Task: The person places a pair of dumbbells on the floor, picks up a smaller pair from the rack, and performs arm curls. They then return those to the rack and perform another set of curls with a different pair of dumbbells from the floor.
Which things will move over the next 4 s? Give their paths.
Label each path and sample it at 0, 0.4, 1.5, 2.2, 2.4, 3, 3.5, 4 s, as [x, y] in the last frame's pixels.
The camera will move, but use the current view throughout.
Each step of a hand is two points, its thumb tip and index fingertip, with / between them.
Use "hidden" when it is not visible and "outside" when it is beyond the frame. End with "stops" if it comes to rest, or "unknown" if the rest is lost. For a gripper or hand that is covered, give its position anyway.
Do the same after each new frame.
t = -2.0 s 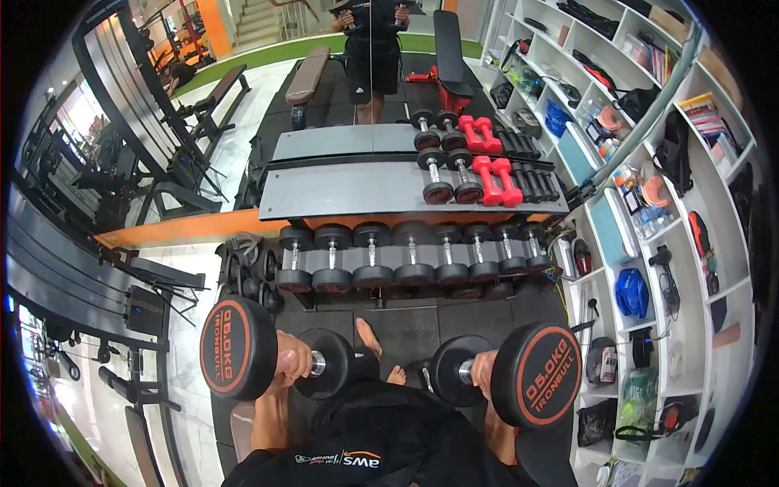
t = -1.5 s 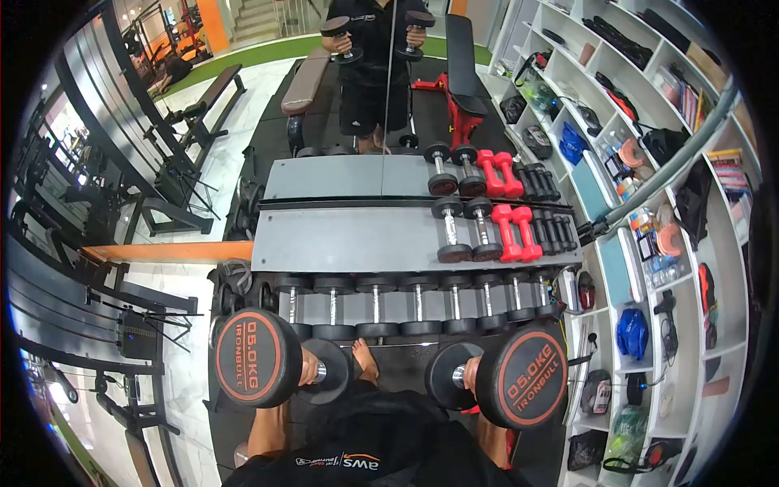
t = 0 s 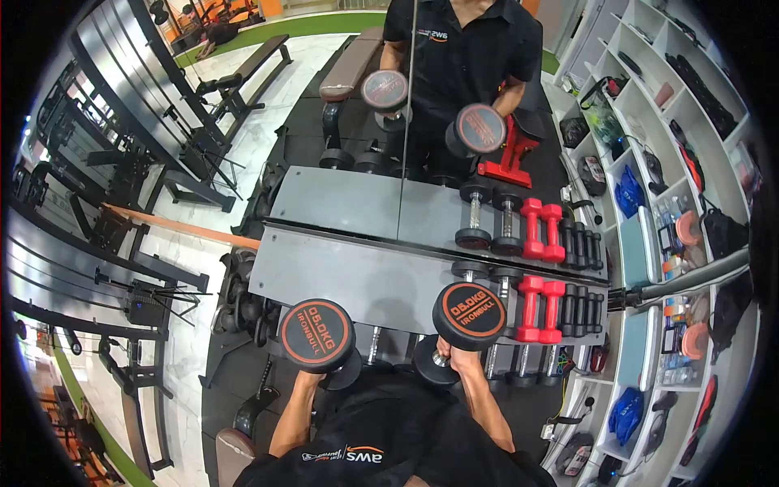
black 5 kg dumbbell: [326, 351] [331, 335] [337, 329] [356, 305] [366, 293] [384, 280] stops
black 5 kg dumbbell: [454, 338] [440, 319] [427, 293] stops
left hand: [330, 346]/[330, 347] [338, 335]/[337, 342] [343, 327]/[341, 331] [368, 299]/[361, 305] [380, 285]/[374, 290] [397, 274]/[392, 278] stops
right hand: [446, 322]/[447, 341] [426, 304]/[434, 314] [416, 278]/[422, 286] stops

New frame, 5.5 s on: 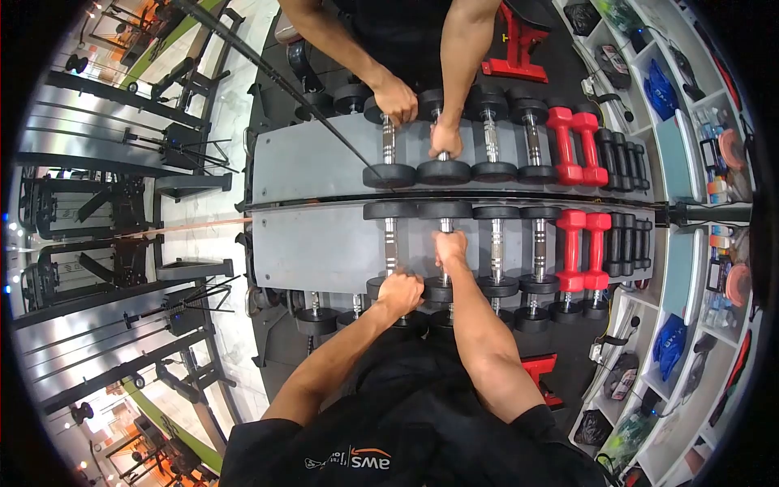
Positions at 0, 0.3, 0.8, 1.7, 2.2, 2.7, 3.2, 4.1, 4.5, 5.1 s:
left hand: [420, 302]/[412, 283] [420, 302]/[413, 287] [424, 306]/[414, 288] [424, 300]/[417, 292] [419, 298]/[417, 292] [420, 295]/[418, 292] [423, 305]/[418, 292] [444, 324]/[428, 289] [429, 370]/[412, 348] [391, 452]/[382, 446]
right hand: [433, 234]/[436, 244] [434, 234]/[437, 244] [434, 232]/[436, 243] [427, 302]/[438, 281] [430, 306]/[436, 283] [428, 305]/[438, 284] [442, 305]/[439, 284] [445, 310]/[438, 284] [445, 303]/[438, 280] [399, 398]/[383, 383]

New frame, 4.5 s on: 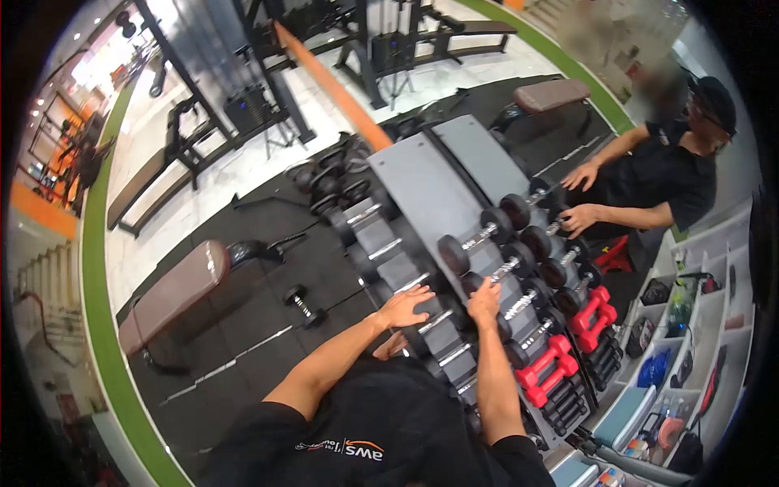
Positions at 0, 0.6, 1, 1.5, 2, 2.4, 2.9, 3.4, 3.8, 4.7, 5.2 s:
left hand: [426, 318]/[433, 293] [292, 351]/[285, 342] [274, 386]/[269, 378] [286, 421]/[280, 414] [302, 464]/[297, 456] [293, 473]/[290, 464] [284, 481]/[281, 472] [244, 456]/[243, 448] [191, 399]/[194, 391] [162, 343]/[168, 336] [174, 360]/[185, 358]
right hand: [472, 296]/[486, 279] [386, 311]/[398, 287] [337, 350]/[339, 315] [348, 383]/[336, 348] [354, 415]/[331, 388] [334, 421]/[313, 394] [312, 432]/[293, 409] [273, 399]/[261, 378] [222, 354]/[216, 333] [187, 359]/[187, 346] [190, 392]/[197, 381]

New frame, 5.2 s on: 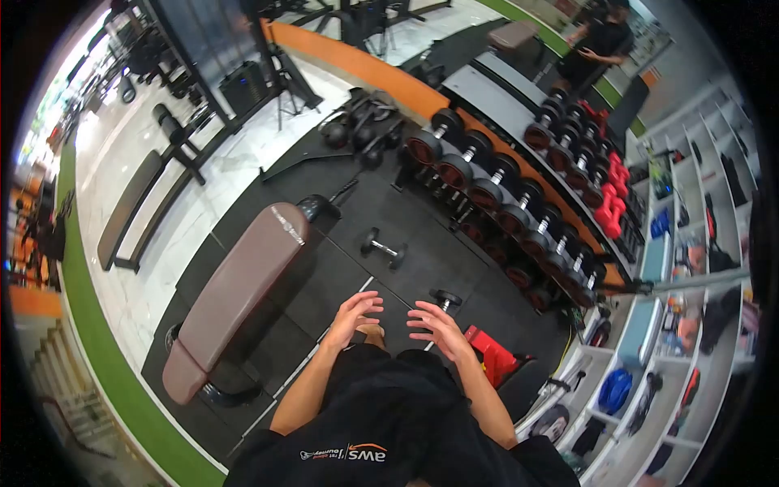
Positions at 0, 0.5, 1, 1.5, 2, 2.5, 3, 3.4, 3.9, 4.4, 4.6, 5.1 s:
left hand: [369, 301]/[377, 294] [390, 368]/[401, 360] [360, 394]/[379, 387] [327, 396]/[347, 392] [362, 396]/[378, 391] [384, 372]/[395, 364] [395, 304]/[403, 299] [402, 282]/[408, 277] [416, 300]/[420, 276] [406, 274]/[410, 245] [405, 263]/[411, 235] [411, 265]/[414, 239]
right hand: [426, 317]/[417, 304] [443, 391]/[429, 376] [410, 414]/[401, 395] [376, 436]/[374, 418] [409, 442]/[409, 424] [442, 435]/[442, 421] [451, 376]/[453, 363] [445, 346]/[448, 336] [432, 338]/[461, 320] [428, 309]/[462, 297] [429, 300]/[461, 293] [436, 289]/[459, 293]

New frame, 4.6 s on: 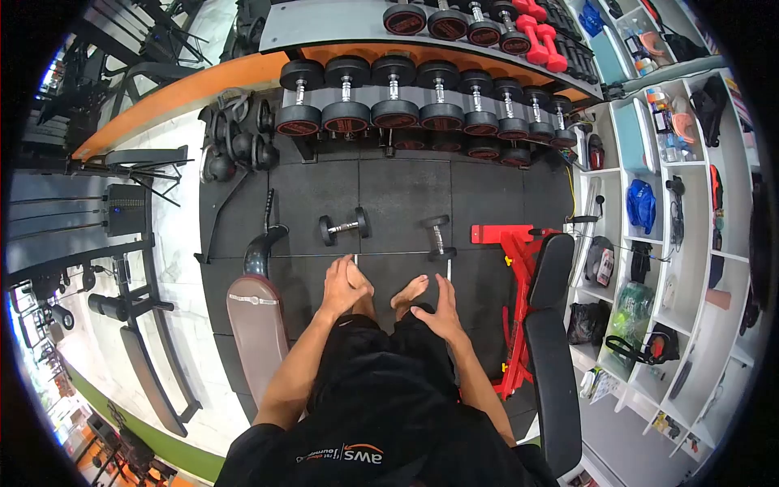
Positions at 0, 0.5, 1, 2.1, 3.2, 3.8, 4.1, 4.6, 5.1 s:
black 7.5 kg dumbbell: [343, 226] [343, 226] [343, 226] [345, 229] [392, 224] [383, 232] stops
black 7.5 kg dumbbell: [438, 237] [438, 237] [438, 237] [442, 236] [441, 235] [441, 236] [438, 238] [427, 238] [418, 242]
left hand: [366, 288]/[350, 254] [376, 255]/[359, 228] [360, 238]/[349, 219] [348, 230]/[345, 229] [399, 218]/[396, 222] [388, 227]/[386, 231] stops
right hand: [414, 309]/[441, 274] [415, 265]/[439, 244] [421, 241]/[441, 231] [438, 230]/[441, 232] [437, 229]/[441, 232] [438, 230]/[442, 232] [433, 228]/[434, 235] [420, 232]/[422, 235] [411, 233]/[413, 237]

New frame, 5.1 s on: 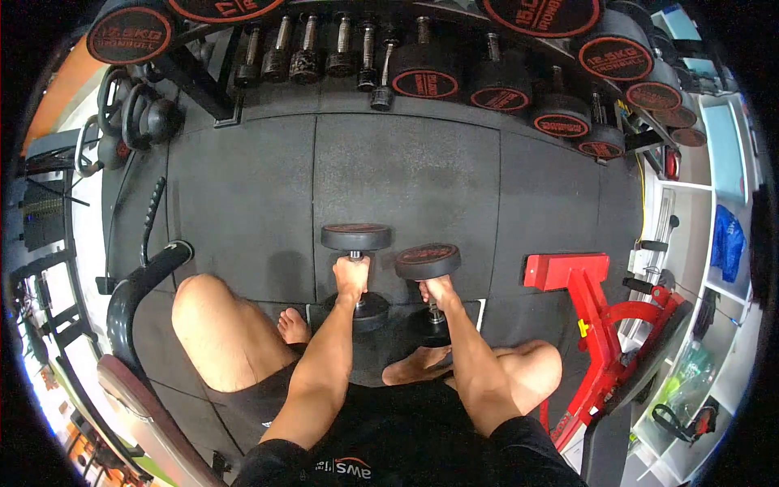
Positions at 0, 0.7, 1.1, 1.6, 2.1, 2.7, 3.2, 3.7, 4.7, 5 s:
black 7.5 kg dumbbell: [358, 273] [358, 271] [358, 272] [359, 274] [360, 274] [360, 275] [361, 274] [360, 272] [370, 362] [357, 365]
black 7.5 kg dumbbell: [431, 293] [429, 264] [432, 265] [428, 264] [429, 265] [430, 267] [430, 267] [429, 264] [424, 264] [433, 276]
left hand: [366, 257]/[366, 269] [365, 257]/[365, 269] [366, 258]/[366, 270] [379, 259]/[367, 273] [375, 261]/[367, 272] [373, 261]/[370, 271] [373, 262]/[369, 268] [372, 263]/[368, 274] [389, 330]/[373, 355] [376, 335]/[364, 359]
right hand: [418, 272]/[422, 281] [415, 245]/[420, 250] [415, 252]/[421, 262] [414, 245]/[420, 263] [417, 251]/[421, 263] [421, 251]/[423, 261] [422, 251]/[428, 258] [416, 250]/[419, 261] [412, 253]/[414, 261] [415, 267]/[423, 272]

